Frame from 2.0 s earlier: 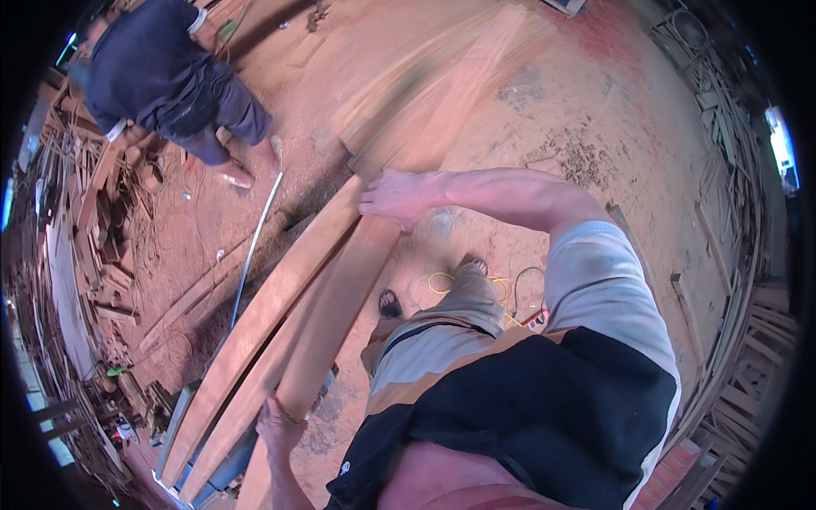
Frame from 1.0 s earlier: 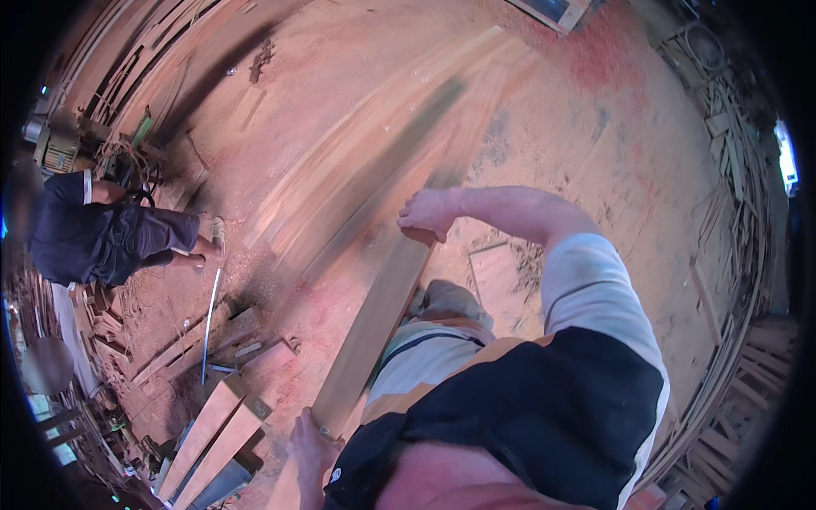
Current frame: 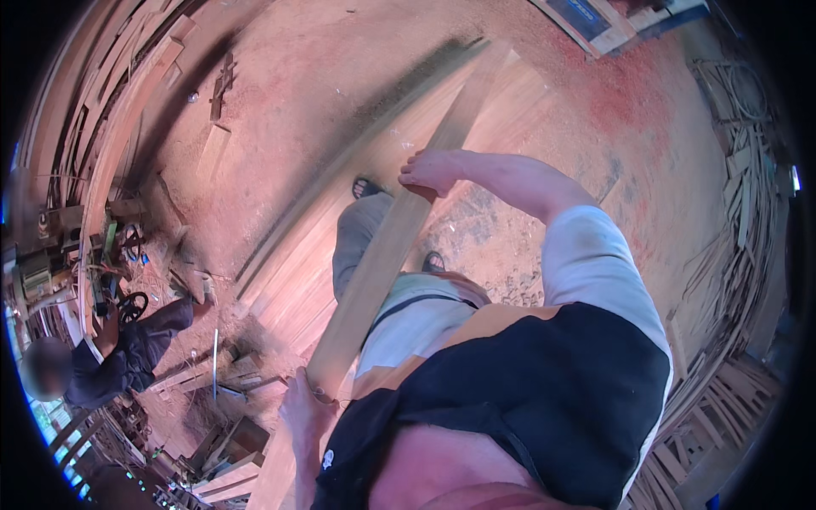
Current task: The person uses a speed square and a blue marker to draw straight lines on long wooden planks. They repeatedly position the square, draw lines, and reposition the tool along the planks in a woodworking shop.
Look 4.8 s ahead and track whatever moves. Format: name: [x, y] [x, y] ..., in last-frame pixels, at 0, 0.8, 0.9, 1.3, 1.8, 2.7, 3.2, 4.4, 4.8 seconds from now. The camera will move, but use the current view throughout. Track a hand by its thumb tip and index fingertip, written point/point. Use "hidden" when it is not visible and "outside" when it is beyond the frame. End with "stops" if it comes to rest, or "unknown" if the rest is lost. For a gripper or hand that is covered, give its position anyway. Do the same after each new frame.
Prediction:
long wooden plank: [385, 255] [344, 181] [345, 169] [328, 168] [318, 185] [264, 279] stops
left hand: [330, 402]/[303, 372] [316, 197]/[305, 172] [324, 188]/[313, 163] [319, 185]/[316, 164] [310, 205]/[303, 185] [335, 172]/[329, 178] [410, 210]/[402, 216] [401, 425]/[405, 421] [396, 435]/[399, 429]
right hand: [442, 191]/[407, 182] [441, 81]/[414, 73] [443, 78]/[417, 70] [424, 89]/[406, 81] [394, 117]/[380, 107] [420, 95]/[426, 95] [457, 108]/[461, 116] [321, 432]/[312, 424] [274, 457]/[275, 442]

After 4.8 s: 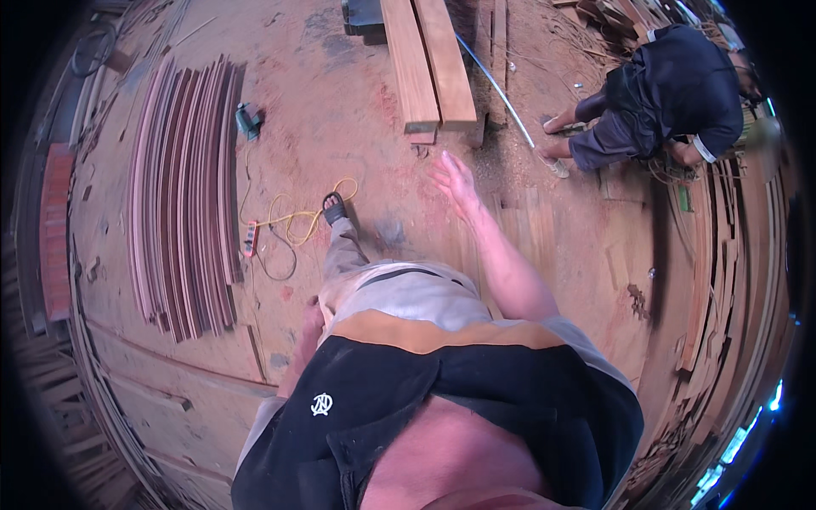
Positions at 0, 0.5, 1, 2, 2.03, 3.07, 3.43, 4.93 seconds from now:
left hand: [324, 293]/[323, 292] [273, 149]/[272, 152] [341, 107]/[343, 110] [275, 64]/[275, 70] [270, 64]/[270, 70] [254, 36]/[254, 43] [258, 2]/[256, 9] outside
right hand: [445, 152]/[444, 154] [457, 130]/[447, 151] [464, 130]/[447, 147] [401, 51]/[431, 50] [387, 38]/[417, 34] outside outside outside

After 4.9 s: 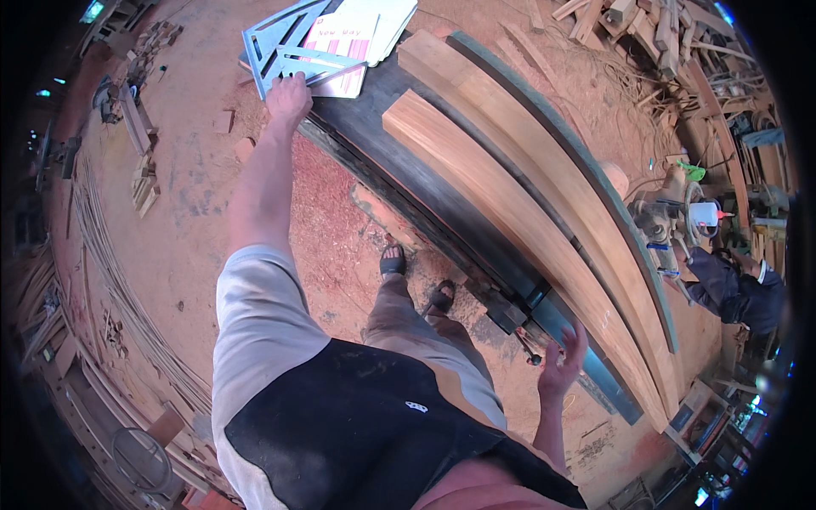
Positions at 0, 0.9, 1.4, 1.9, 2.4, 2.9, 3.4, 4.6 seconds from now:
metal speed square: [306, 66] [499, 209] [497, 183] [473, 168] [463, 167] [458, 169] [455, 170] [532, 233]
blue marker pen: hidden hidden [549, 352] [355, 337] [348, 326] [352, 242] [415, 113] [396, 319]
left hand: [306, 89]/[298, 81] [630, 432]/[667, 406] [518, 364]/[523, 336] [352, 317]/[355, 308] [344, 297]/[356, 295] [344, 222]/[363, 228] [430, 106]/[426, 100] [407, 316]/[405, 311]
right hand: [550, 342]/[578, 321] [524, 200]/[529, 179] [509, 163]/[517, 149] [491, 144]/[490, 134] [482, 138]/[481, 128] [479, 142]/[474, 130] [474, 143]/[473, 131] [555, 219]/[554, 211]

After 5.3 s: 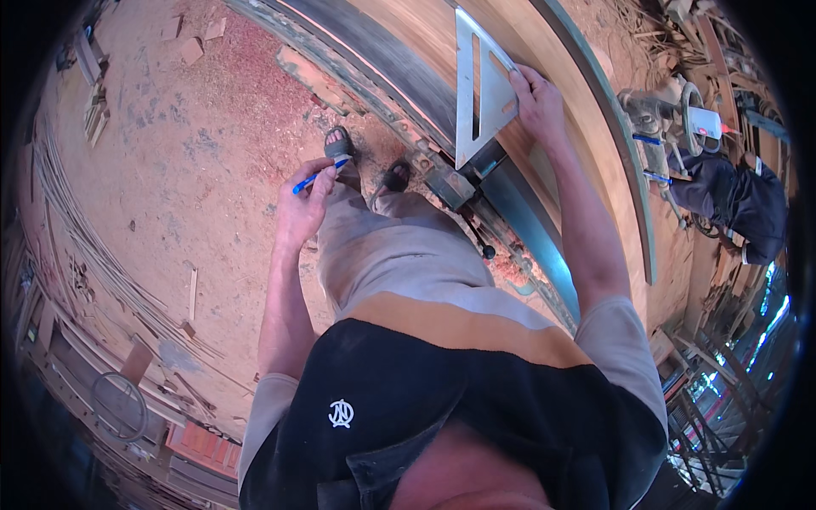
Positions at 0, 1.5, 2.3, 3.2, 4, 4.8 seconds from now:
metal speed square: [482, 89] [470, 84] [414, 21] [392, 16] [386, 13] [403, 30]
blue marker pen: [320, 175] [436, 78] [335, 56] [275, 109] [418, 34] [322, 138]
left hand: [333, 169]/[332, 164] [461, 75]/[448, 65] [385, 30]/[377, 28] [249, 78]/[291, 101] [444, 38]/[437, 33] [346, 133]/[339, 129]
right hand: [514, 72]/[512, 67] [503, 69]/[503, 62] [483, 35]/[487, 24] [465, 22]/[466, 20] [466, 28]/[461, 25] [479, 39]/[473, 39]

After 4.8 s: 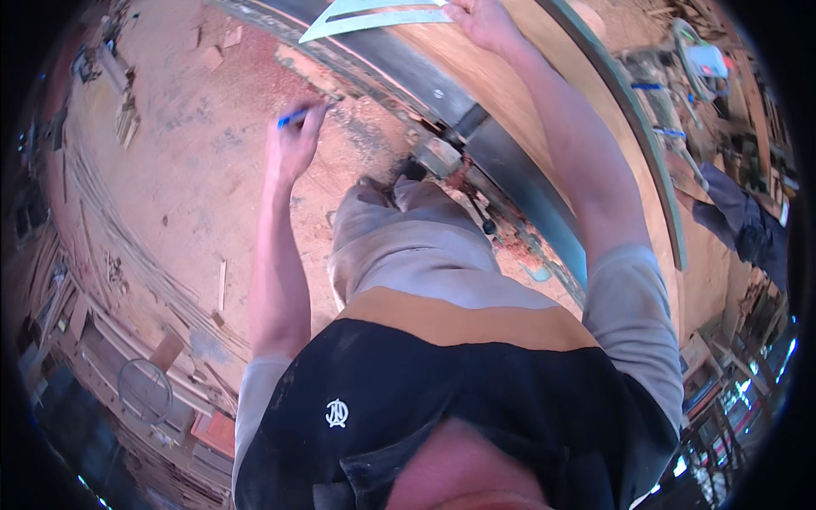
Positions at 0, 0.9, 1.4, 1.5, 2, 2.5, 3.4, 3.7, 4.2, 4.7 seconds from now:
metal speed square: [376, 13] [570, 172] [584, 205] [581, 203] [581, 204] [579, 202] [585, 203] [596, 224] [614, 260] [615, 260]
blue marker pen: [301, 115] [384, 295] [479, 319] [485, 322] [493, 326] [560, 308] [615, 272] [577, 290] [555, 316] [569, 322]
left hand: [321, 108]/[319, 107] [398, 292]/[394, 284] [491, 318]/[485, 309] [496, 321]/[490, 312] [505, 325]/[497, 316] [572, 309]/[569, 296] [624, 276]/[621, 264] [587, 293]/[583, 280] [568, 315]/[562, 300] [580, 322]/[576, 307]
right hand: [450, 9]/[448, 12] [616, 198]/[614, 188] [628, 226]/[627, 211] [628, 223]/[626, 207] [629, 220]/[622, 212] [626, 219]/[622, 209] [623, 221]/[621, 207] [631, 237]/[627, 227] [645, 277]/[643, 263] [645, 275]/[641, 268]

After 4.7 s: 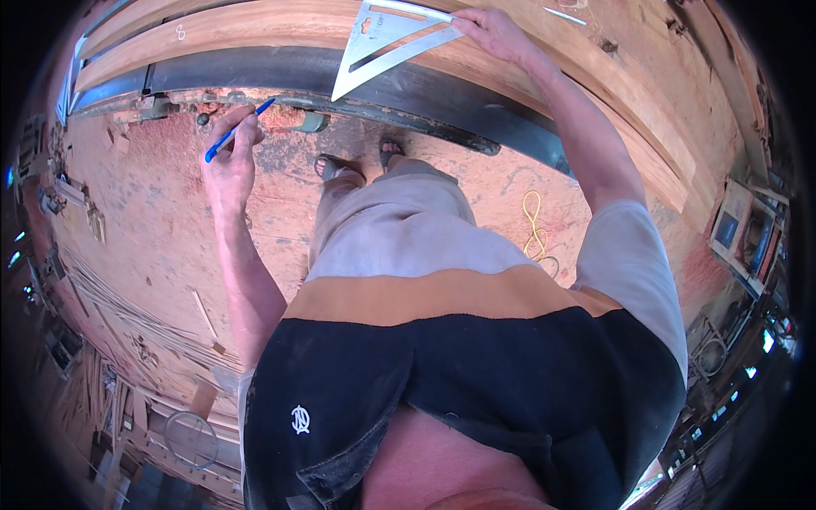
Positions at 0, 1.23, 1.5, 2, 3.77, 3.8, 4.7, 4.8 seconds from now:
metal speed square: [385, 40] [385, 37] [438, 24] [546, 53] [478, 71] [478, 71] [472, 68] [471, 68]
blue marker pen: [238, 129] [388, 91] [302, 199] [368, 280] [419, 253] [418, 252] [447, 71] [446, 73]
left hand: [250, 117]/[249, 108] [410, 80]/[404, 78] [317, 182]/[317, 183] [375, 269]/[381, 269] [416, 237]/[421, 230] [412, 238]/[419, 228] [465, 57]/[449, 54] [465, 65]/[449, 63]
right hand: [459, 24]/[456, 25] [453, 24]/[451, 22] outside outside [493, 39]/[485, 32] stops

